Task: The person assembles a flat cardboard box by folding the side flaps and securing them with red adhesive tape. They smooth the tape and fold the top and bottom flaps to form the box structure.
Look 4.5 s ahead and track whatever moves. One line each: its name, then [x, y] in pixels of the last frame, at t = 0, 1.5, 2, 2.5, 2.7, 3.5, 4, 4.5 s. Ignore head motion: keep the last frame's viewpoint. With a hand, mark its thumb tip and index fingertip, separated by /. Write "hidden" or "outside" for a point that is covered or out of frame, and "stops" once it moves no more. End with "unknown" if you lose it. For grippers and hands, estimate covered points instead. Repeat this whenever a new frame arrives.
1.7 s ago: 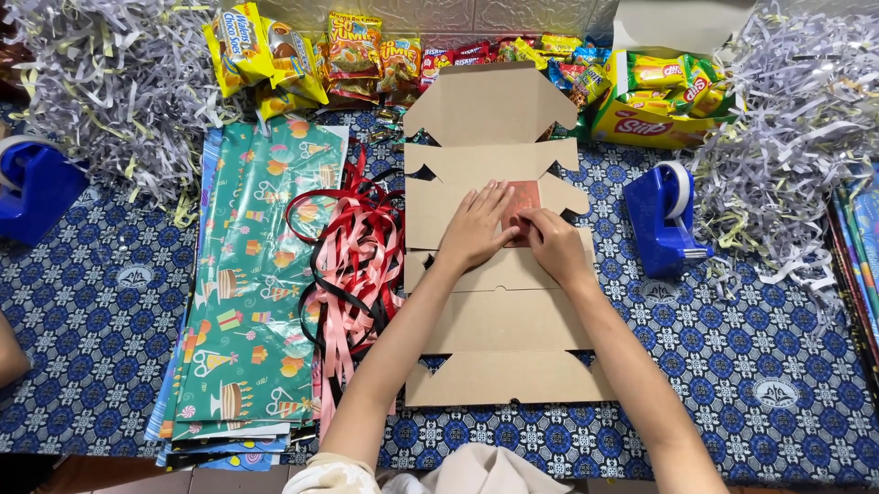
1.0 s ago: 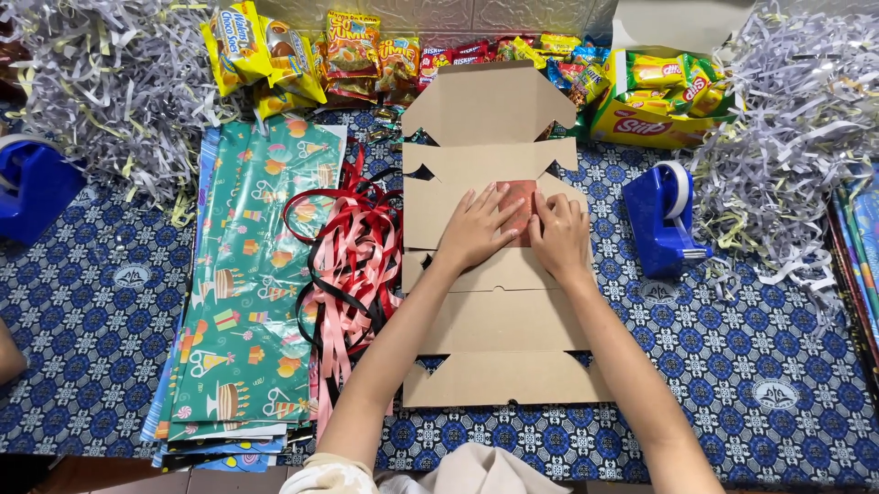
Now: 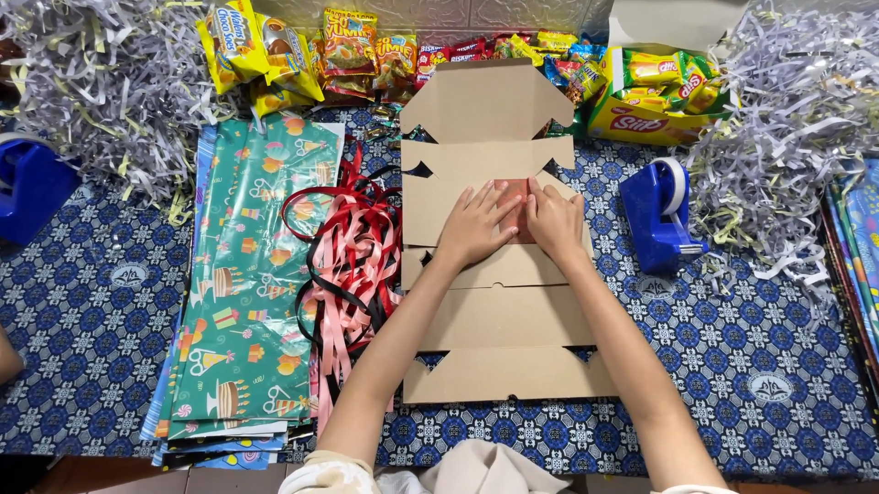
left hand: [517, 232]/[520, 200] [517, 232]/[519, 201] [518, 232]/[514, 194] [516, 232]/[509, 191] [515, 233]/[510, 193] [510, 230]/[509, 190] [512, 229]/[509, 191] [509, 222]/[500, 185]
right hand: [531, 200]/[529, 182] [539, 245]/[536, 226] [538, 270]/[536, 243] [523, 267]/[527, 234] [522, 261]/[526, 229] [517, 218]/[518, 194] [516, 209]/[516, 182] [515, 219]/[521, 189]

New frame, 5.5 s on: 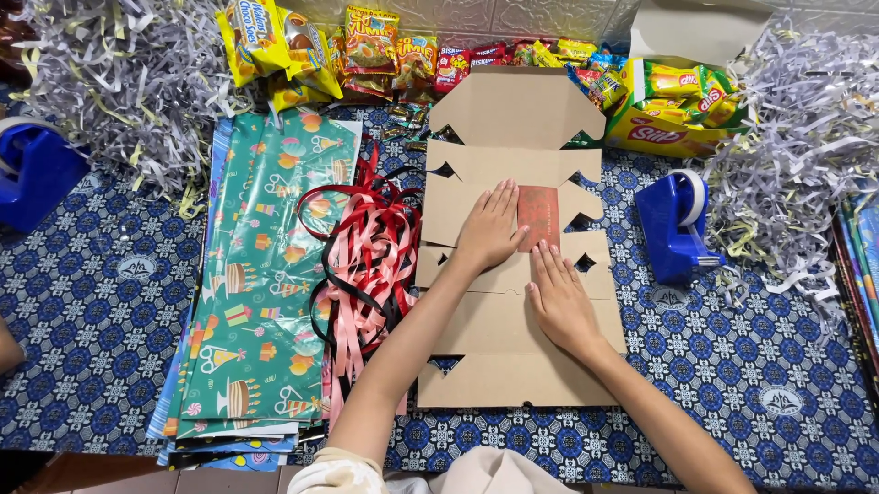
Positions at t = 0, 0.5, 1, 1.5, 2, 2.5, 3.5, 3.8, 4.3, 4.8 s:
left hand: [529, 230]/[517, 189] [525, 232]/[516, 191] [523, 232]/[516, 191] [521, 229]/[517, 191] [512, 225]/[515, 189] [528, 226]/[515, 189] [526, 229]/[532, 196] stops
right hand: [529, 285]/[533, 250] [527, 263]/[530, 233] [525, 227]/[526, 205] [518, 210]/[521, 187] [518, 232]/[519, 205] [529, 265]/[518, 242] [533, 212]/[546, 192] [534, 212]/[547, 187] [526, 228]/[545, 203] [526, 248]/[546, 221]

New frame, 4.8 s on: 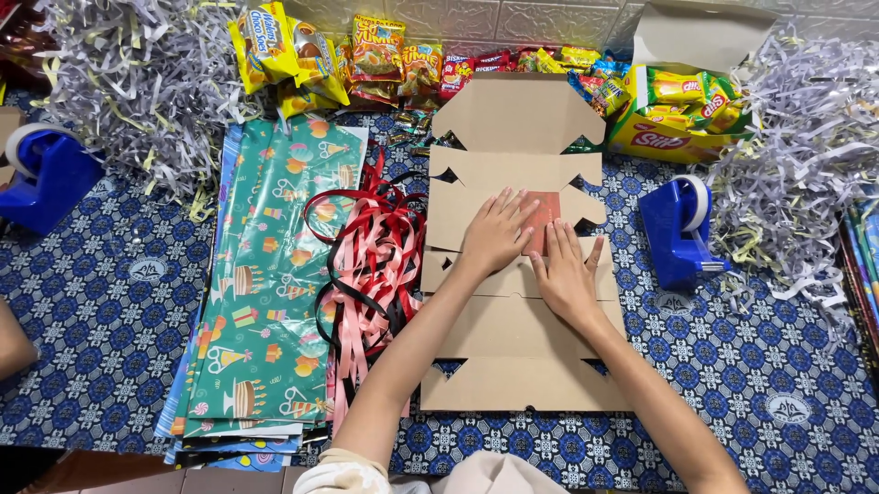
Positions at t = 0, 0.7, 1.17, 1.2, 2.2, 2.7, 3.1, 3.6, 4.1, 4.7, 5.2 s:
left hand: [531, 232]/[539, 204] [531, 232]/[538, 204] [533, 232]/[539, 201] [533, 233]/[538, 200] [526, 229]/[520, 195] [521, 227]/[520, 194] [521, 226]/[520, 195] [524, 221]/[518, 189] [521, 217]/[523, 201] [510, 227]/[517, 200] [463, 210]/[446, 181]
right hand: [529, 252]/[549, 226] [531, 281]/[548, 255] [527, 295]/[548, 263] [527, 296]/[547, 264] [539, 212]/[546, 183] [525, 241]/[530, 210] [521, 261]/[526, 231] [514, 273]/[519, 249] [515, 268]/[508, 256] [524, 248]/[536, 219] [523, 248]/[534, 220]

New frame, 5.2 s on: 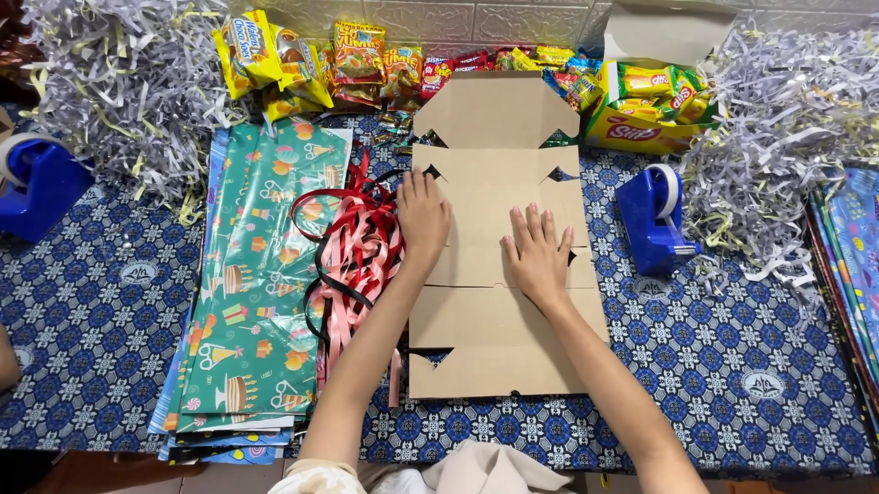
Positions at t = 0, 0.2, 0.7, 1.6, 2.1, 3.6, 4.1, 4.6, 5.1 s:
left hand: [445, 205]/[428, 177] [415, 199]/[403, 186] [456, 206]/[453, 195] [482, 260]/[476, 225] [484, 263]/[477, 226] [478, 277]/[460, 239] stops
right hand: [504, 238]/[514, 211] [505, 238]/[514, 211] [506, 236]/[515, 210] [504, 235]/[513, 208] [480, 259]/[476, 225] [455, 242]/[449, 218] [448, 226]/[448, 203] [442, 215]/[450, 192] [436, 216]/[448, 187]

